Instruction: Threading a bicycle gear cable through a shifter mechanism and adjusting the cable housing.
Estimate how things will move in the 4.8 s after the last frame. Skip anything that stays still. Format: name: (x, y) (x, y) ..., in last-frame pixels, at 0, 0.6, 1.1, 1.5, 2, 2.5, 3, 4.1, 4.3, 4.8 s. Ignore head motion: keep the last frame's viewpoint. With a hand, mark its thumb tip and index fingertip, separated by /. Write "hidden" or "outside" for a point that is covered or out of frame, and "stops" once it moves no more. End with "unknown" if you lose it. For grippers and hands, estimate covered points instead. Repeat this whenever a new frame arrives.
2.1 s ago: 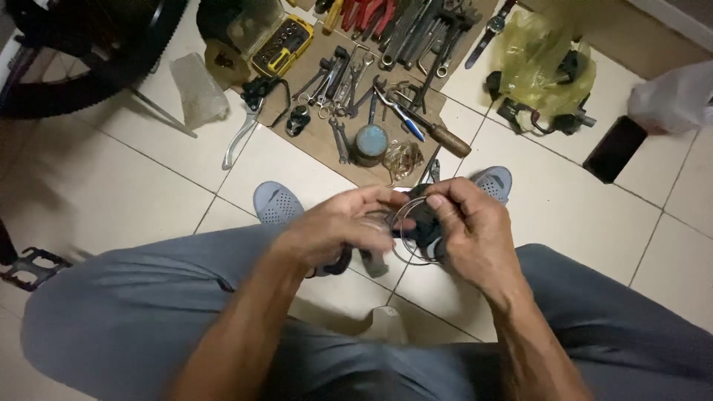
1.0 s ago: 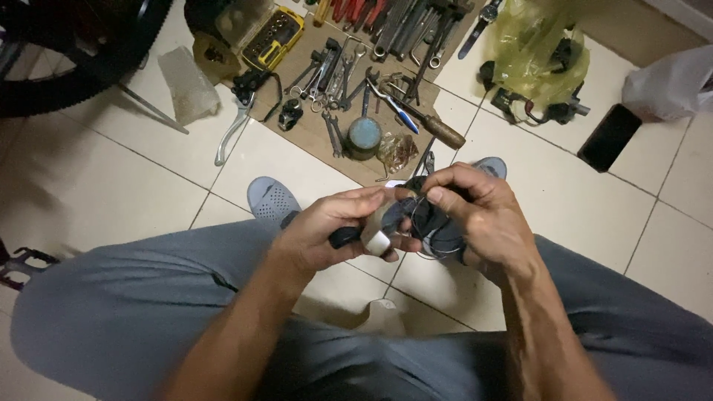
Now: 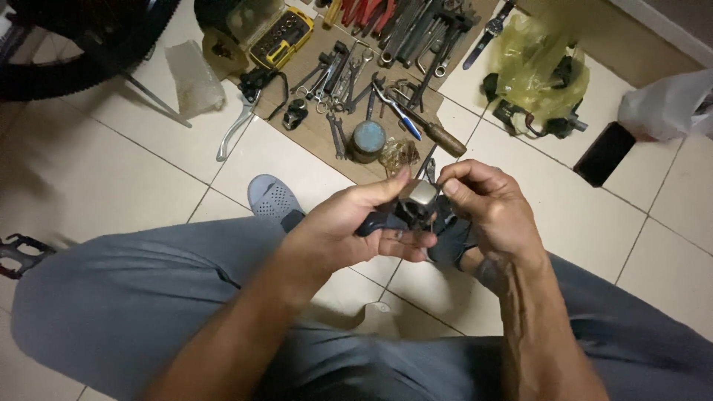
silver and black bicycle gear shifter: (410, 207) (418, 201) (408, 192) (413, 193) (412, 189) (411, 193) (421, 193) (396, 167) (403, 169) (391, 150)
thin steel gear cable: (437, 206) (442, 195) (454, 188) (454, 190) (455, 188) (453, 189) (444, 179) (400, 213) (411, 219) (396, 224)
left hand: (405, 165)/(437, 200) (404, 205)/(422, 198) (394, 193)/(412, 186) (401, 192)/(417, 189) (399, 185)/(424, 173) (397, 192)/(420, 183) (405, 200)/(419, 170) (386, 179)/(399, 155) (397, 181)/(406, 156) (392, 157)/(396, 152)
right hand: (441, 182)/(434, 178) (451, 179)/(443, 174) (461, 183)/(457, 175) (461, 183)/(453, 177) (468, 185)/(462, 180) (460, 188)/(458, 181) (451, 184)/(440, 177) (537, 122)/(555, 105) (420, 211)/(416, 221) (394, 253)/(391, 248)

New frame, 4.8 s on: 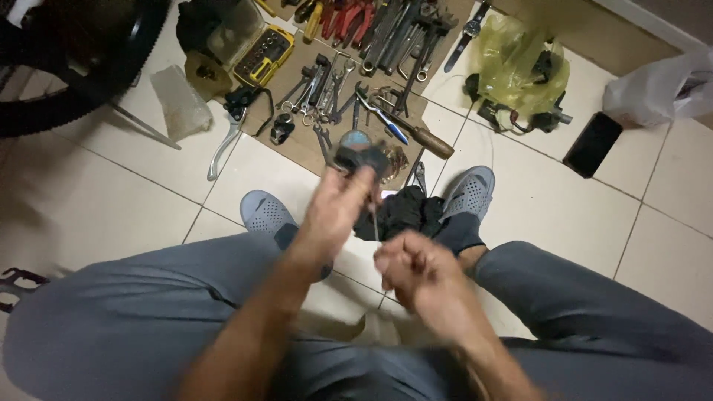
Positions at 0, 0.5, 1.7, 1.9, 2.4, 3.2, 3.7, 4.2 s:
silver and black bicycle gear shifter: (365, 162) (373, 157) (376, 156) (375, 154) (384, 167) (381, 166) (395, 170) (432, 188)
thin steel gear cable: (377, 234) (396, 214) (380, 214) (376, 230) (395, 201) (395, 197) (401, 209) (421, 228)
left hand: (366, 169)/(371, 163) (383, 170)/(370, 138) (388, 170)/(376, 133) (388, 169)/(375, 130) (396, 187)/(387, 139) (388, 182)/(388, 140) (407, 197)/(404, 137) (435, 245)/(424, 154)
right hand: (376, 264)/(374, 258) (396, 234)/(407, 214) (381, 237)/(377, 235) (374, 256)/(370, 255) (395, 208)/(386, 197) (393, 201)/(386, 198) (415, 218)/(414, 193) (474, 203)/(458, 171)

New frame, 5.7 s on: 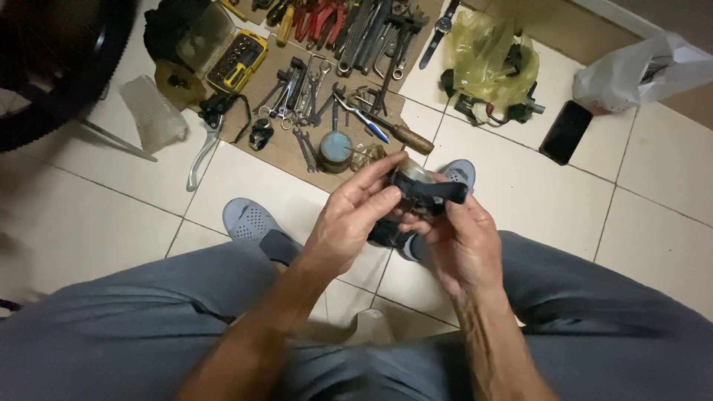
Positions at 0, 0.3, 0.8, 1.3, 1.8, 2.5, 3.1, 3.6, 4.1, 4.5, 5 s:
silver and black bicycle gear shifter: (420, 189) (411, 185) (419, 191) (413, 195) (405, 207) (408, 208) (404, 204) (423, 225) (426, 236) (422, 221) (422, 221)
thin steel gear cable: (377, 225) (368, 231) (378, 249) (369, 253) (344, 257) (348, 256) (338, 262) (449, 180) (448, 193) (373, 255) (370, 257)
left hand: (393, 190)/(399, 157) (384, 181)/(396, 149) (393, 193)/(402, 157) (385, 196)/(397, 159) (386, 191)/(401, 159) (388, 193)/(400, 157) (401, 213)/(406, 162) (422, 245)/(428, 195) (427, 255)/(429, 206) (422, 227)/(418, 196) (409, 207)/(412, 192)
right hand: (449, 192)/(430, 177) (433, 209)/(428, 171) (429, 209)/(434, 175) (442, 234)/(436, 171) (380, 251)/(423, 182) (381, 256)/(423, 184) (380, 256)/(433, 176) (454, 180)/(446, 165) (450, 192)/(447, 195) (437, 215)/(433, 180) (398, 269)/(437, 172)

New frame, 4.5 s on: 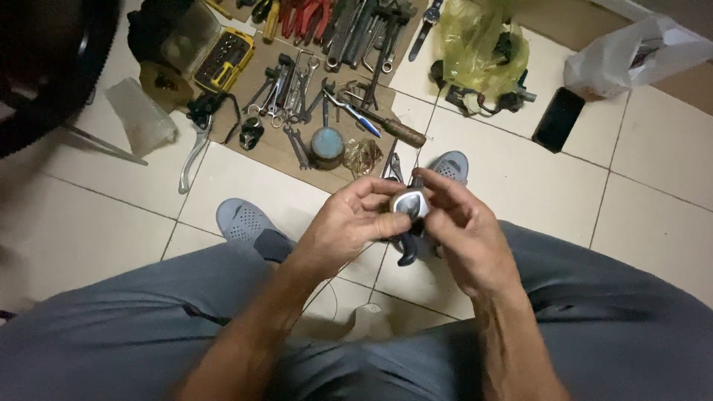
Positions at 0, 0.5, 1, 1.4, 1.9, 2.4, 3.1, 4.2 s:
silver and black bicycle gear shifter: (410, 215) (409, 215) (410, 214) (406, 211) (403, 212) (399, 208) (397, 180) (405, 201)
thin steel gear cable: (362, 252) (359, 253) (364, 256) (359, 255) (347, 255) (348, 260) (381, 235) (378, 269)
left hand: (409, 221)/(405, 191) (396, 202)/(400, 187) (392, 199)/(392, 172) (388, 194)/(393, 172) (388, 199)/(391, 178) (385, 192)/(387, 175) (370, 174)/(380, 174) (383, 184)/(397, 165)
right hand: (423, 209)/(421, 174) (385, 265)/(423, 165) (394, 253)/(418, 188) (387, 254)/(416, 188) (373, 258)/(413, 196) (378, 254)/(411, 193) (385, 218)/(400, 203) (395, 226)/(435, 182)

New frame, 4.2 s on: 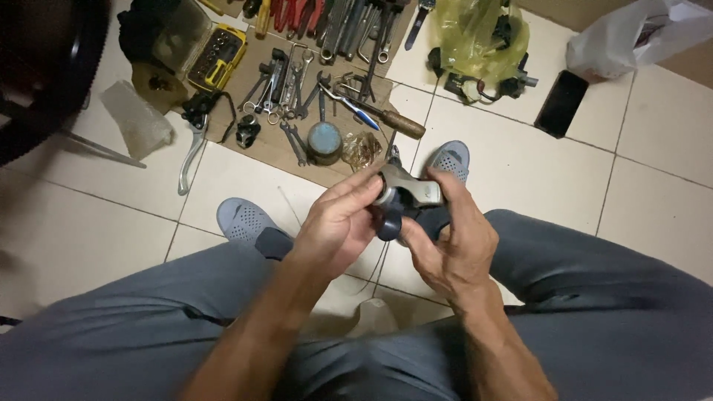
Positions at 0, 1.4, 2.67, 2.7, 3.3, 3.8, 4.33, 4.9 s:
silver and black bicycle gear shifter: (402, 195) (409, 199) (400, 202) (400, 202) (402, 197) (402, 195) (395, 191) (376, 160)
thin steel gear cable: (377, 265) (272, 222) (265, 219) (265, 219) (265, 224) (376, 244) (400, 257) (384, 236)
left hand: (379, 178)/(393, 157) (414, 277)/(409, 163) (424, 257)/(393, 166) (425, 255)/(394, 165) (422, 251)/(398, 171) (389, 197)/(374, 133) (389, 195)/(357, 146) (354, 160)/(357, 144)
right hand: (393, 221)/(432, 174) (427, 207)/(448, 162) (433, 202)/(426, 182) (434, 201)/(427, 181) (437, 194)/(437, 171) (425, 203)/(413, 184) (395, 222)/(398, 205) (387, 242)/(386, 229)

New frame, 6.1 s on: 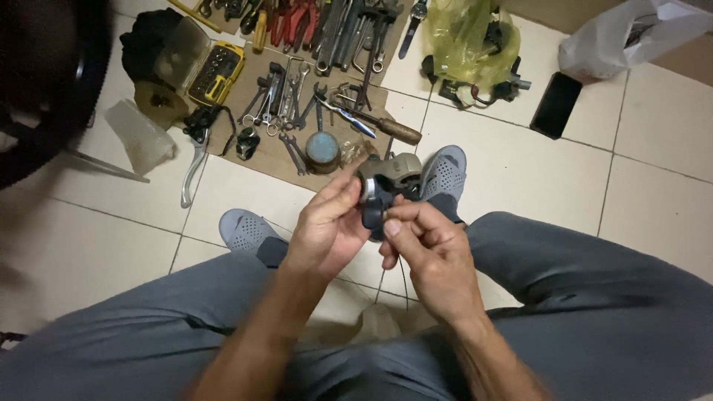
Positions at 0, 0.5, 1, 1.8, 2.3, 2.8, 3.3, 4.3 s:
silver and black bicycle gear shifter: (385, 184) (362, 154) (385, 165) (388, 181) (395, 195) (401, 192) (390, 183) (393, 186)
thin steel gear cable: (389, 228) (376, 230) (387, 208) (391, 230) (346, 296) (388, 246) (389, 230) (391, 238)
left hand: (357, 182)/(370, 156) (339, 162)/(363, 154) (357, 166)/(359, 151) (365, 180)/(356, 137) (380, 195)/(369, 141) (377, 191)/(357, 144) (365, 180)/(355, 141) (368, 182)/(365, 149)
right hand: (389, 225)/(385, 225) (382, 256)/(375, 261) (396, 206)/(385, 196) (397, 232)/(391, 235) (394, 224)/(388, 228) (396, 246)/(395, 253) (392, 218)/(390, 228) (399, 238)/(395, 240)

